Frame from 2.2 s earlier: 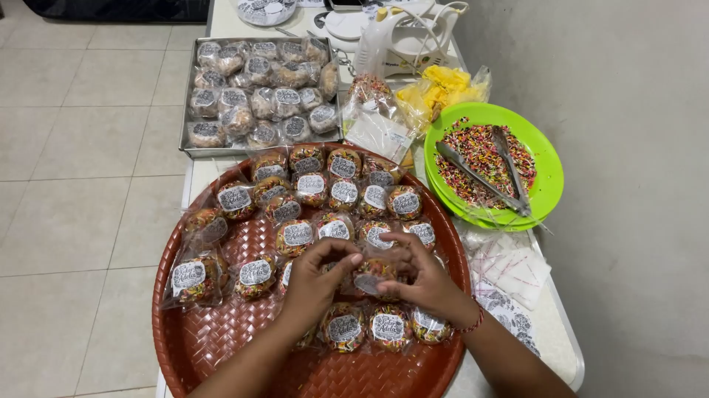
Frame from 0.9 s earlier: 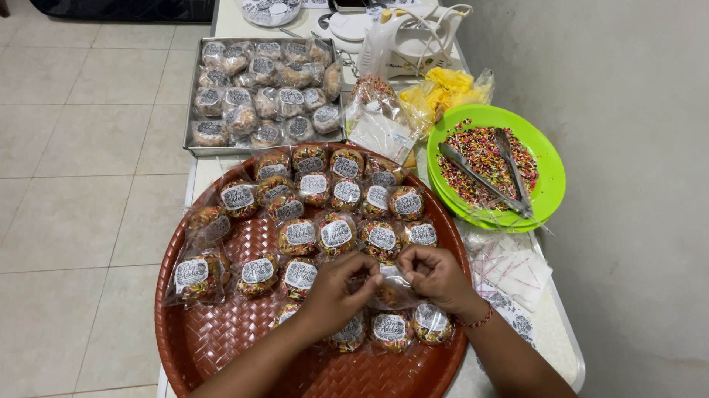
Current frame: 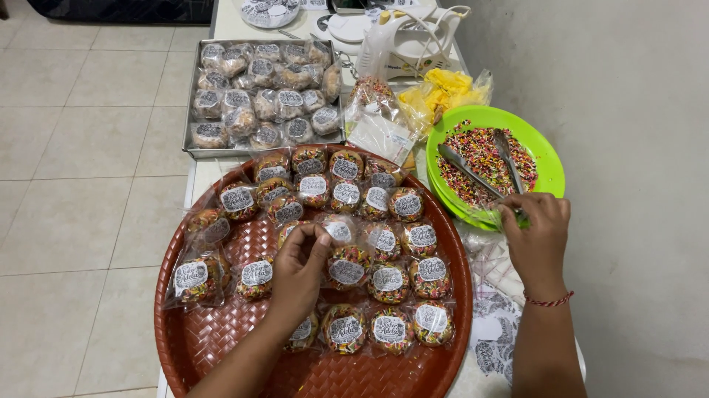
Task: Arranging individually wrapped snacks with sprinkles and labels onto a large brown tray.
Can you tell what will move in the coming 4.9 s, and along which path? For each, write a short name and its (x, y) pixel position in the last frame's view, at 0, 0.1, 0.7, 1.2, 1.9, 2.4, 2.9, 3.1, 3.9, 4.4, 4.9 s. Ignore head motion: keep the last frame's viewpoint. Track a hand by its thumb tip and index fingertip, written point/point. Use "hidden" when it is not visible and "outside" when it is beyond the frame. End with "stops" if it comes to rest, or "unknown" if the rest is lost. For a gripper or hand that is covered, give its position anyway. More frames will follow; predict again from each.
wrapped sprinkle doughnut with label: (347, 266) (347, 266) (346, 267) (346, 267) (345, 267) (368, 283) (379, 280) (384, 279) (384, 275) (379, 259) (376, 258)
left hand: (324, 238)/(328, 241) (324, 238)/(328, 241) (323, 239)/(327, 240) (322, 238)/(325, 239) (321, 239)/(324, 240) (345, 250)/(346, 253) (358, 257)/(352, 252) (377, 277)/(361, 248) (376, 281)/(378, 244) (368, 279)/(369, 238) (355, 268)/(370, 241)
right hand: (500, 207)/(504, 203) (504, 211)/(510, 204) (519, 219)/(483, 215) (493, 215)/(514, 203) (522, 203)/(540, 180) (390, 309)/(375, 261) (390, 294)/(377, 263) (390, 289)/(379, 258) (394, 285)/(384, 255) (386, 281)/(380, 241) (384, 277)/(383, 243)

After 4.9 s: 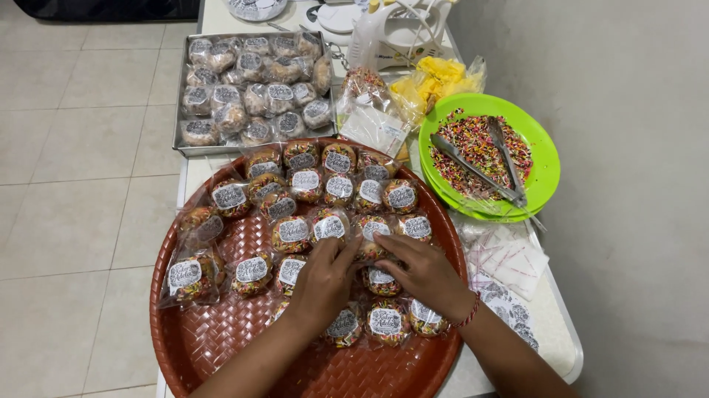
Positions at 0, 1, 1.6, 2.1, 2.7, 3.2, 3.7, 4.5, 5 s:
wrapped sprinkle doughnut with label: (189, 276) (189, 276) (189, 276) (189, 276) (189, 276) (196, 277) (212, 269) (368, 257) (367, 265)
left hand: (349, 262)/(363, 235) (360, 267)/(349, 252) (354, 249)/(334, 260) (173, 213)/(164, 209) (198, 214)/(168, 208) (208, 248)/(176, 246) (220, 249)/(220, 247) (349, 242)/(336, 226) (360, 255)/(357, 242)
right hand: (378, 270)/(375, 237) (379, 263)/(384, 249) (389, 246)/(404, 248) (394, 240)/(395, 233) (394, 243)/(392, 233) (393, 243)/(391, 234) (393, 243)/(389, 235) (377, 280)/(379, 241) (376, 283)/(377, 248)

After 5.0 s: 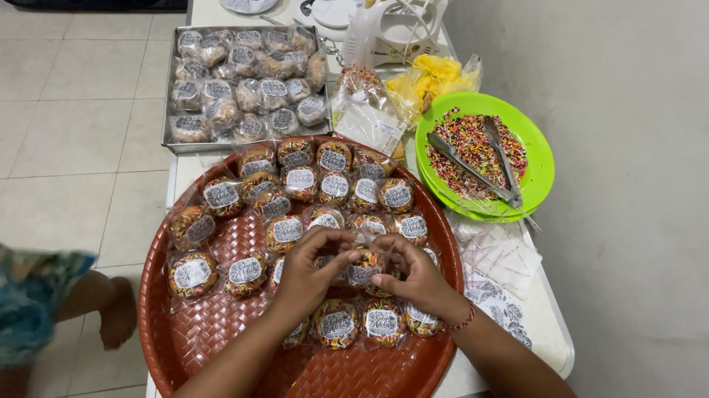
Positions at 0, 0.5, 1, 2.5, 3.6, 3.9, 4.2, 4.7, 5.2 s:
wrapped sprinkle doughnut with label: (363, 266) (366, 266) (368, 283) (377, 295) stops
left hand: (356, 255)/(352, 242) (347, 250)/(348, 246) (359, 261)/(360, 257) (379, 286)/(377, 283) (374, 284)/(367, 280) (380, 286)/(377, 278) (371, 276)/(369, 277) (373, 278)/(368, 277) (377, 284)/(374, 279)
right hand: (371, 284)/(372, 248) (373, 279)/(373, 245) (425, 239)/(379, 254) (380, 282)/(387, 280) (379, 280)/(380, 275) (380, 280)/(385, 279) (391, 268)/(395, 265) (380, 270)/(375, 269) (380, 273)/(383, 274)

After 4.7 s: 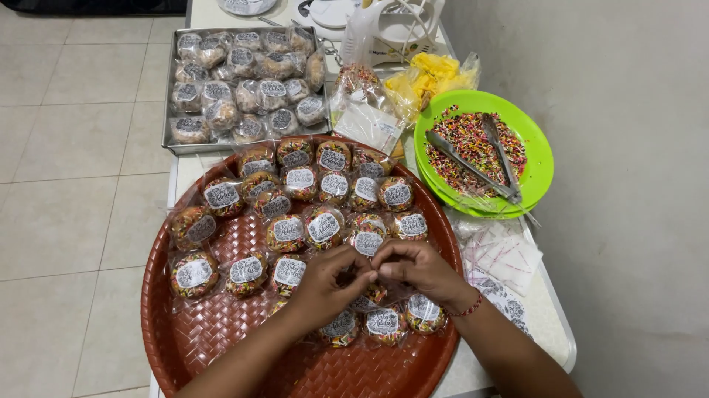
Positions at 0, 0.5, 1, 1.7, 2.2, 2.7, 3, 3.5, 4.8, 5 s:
wrapped sprinkle doughnut with label: (372, 295) (374, 296) (358, 273) (341, 260) (342, 259) (342, 259) (342, 259) (340, 259) (362, 275) (372, 266)
left hand: (374, 277)/(369, 276) (378, 284)/(375, 278) (346, 247)/(346, 251) (318, 230)/(321, 237) (321, 228)/(323, 235) (319, 228)/(321, 234) (318, 227)/(320, 235) (317, 226)/(321, 234) (339, 246)/(341, 247) (361, 258)/(353, 236)
right hand: (381, 270)/(375, 268) (381, 272)/(384, 273) (415, 238)/(414, 240) (483, 201)/(482, 199) (489, 189)/(488, 184) (512, 203)/(504, 174) (503, 205)/(509, 164) (495, 193)/(507, 175) (377, 292)/(364, 259) (380, 281)/(370, 248)

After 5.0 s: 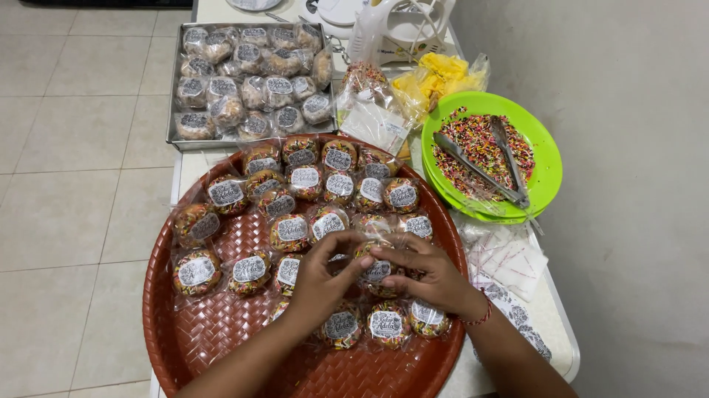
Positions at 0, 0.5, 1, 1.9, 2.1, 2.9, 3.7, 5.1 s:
wrapped sprinkle doughnut with label: (378, 269) (375, 269) (368, 265) (368, 268) (369, 266) (381, 261) (297, 221) hidden
left hand: (367, 260)/(359, 237) (365, 256)/(360, 255) (356, 246)/(349, 256) (348, 256)/(334, 270) (346, 259)/(331, 257) (378, 268)/(364, 234) (297, 224)/(276, 200) (305, 236)/(290, 215)
right hand: (386, 284)/(377, 250) (380, 287)/(374, 247) (373, 280)/(368, 240) (368, 287)/(372, 253) (372, 283)/(379, 255) (385, 276)/(397, 219) (387, 259)/(401, 230) (385, 258)/(382, 253)

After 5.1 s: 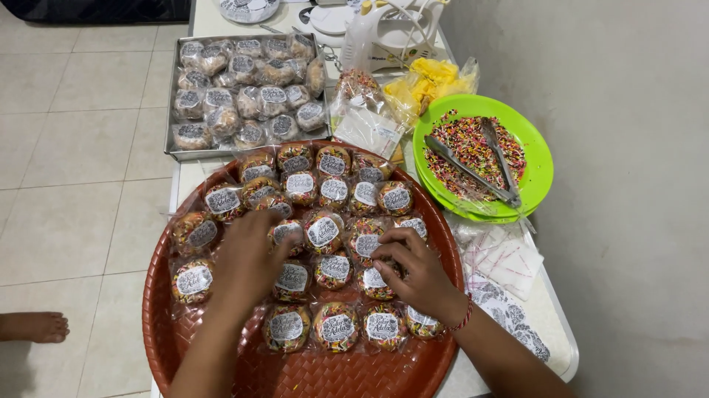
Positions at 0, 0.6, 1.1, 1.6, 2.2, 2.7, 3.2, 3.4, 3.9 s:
wrapped sprinkle doughnut with label: hidden (255, 272) (233, 331) stops
wrapped sprinkle doughnut with label: (224, 202) (224, 202) (224, 202) (224, 202) (214, 184) (353, 285) (368, 256) (368, 255) (367, 245)
left hand: (298, 241)/(283, 222) (274, 307)/(244, 244) (235, 361)/(227, 303) (198, 213)/(182, 215) (190, 167)/(198, 171) (340, 275)/(334, 265) (336, 253)/(337, 246) (328, 245)/(321, 256) (322, 253)/(322, 275)
right hand: (377, 261)/(374, 257) (378, 262)/(373, 255) (374, 264)/(371, 255) (376, 263)/(372, 253) (379, 259)/(374, 251) (379, 309)/(366, 239) (369, 279)/(380, 214) (370, 277)/(380, 214) (369, 269)/(380, 213)

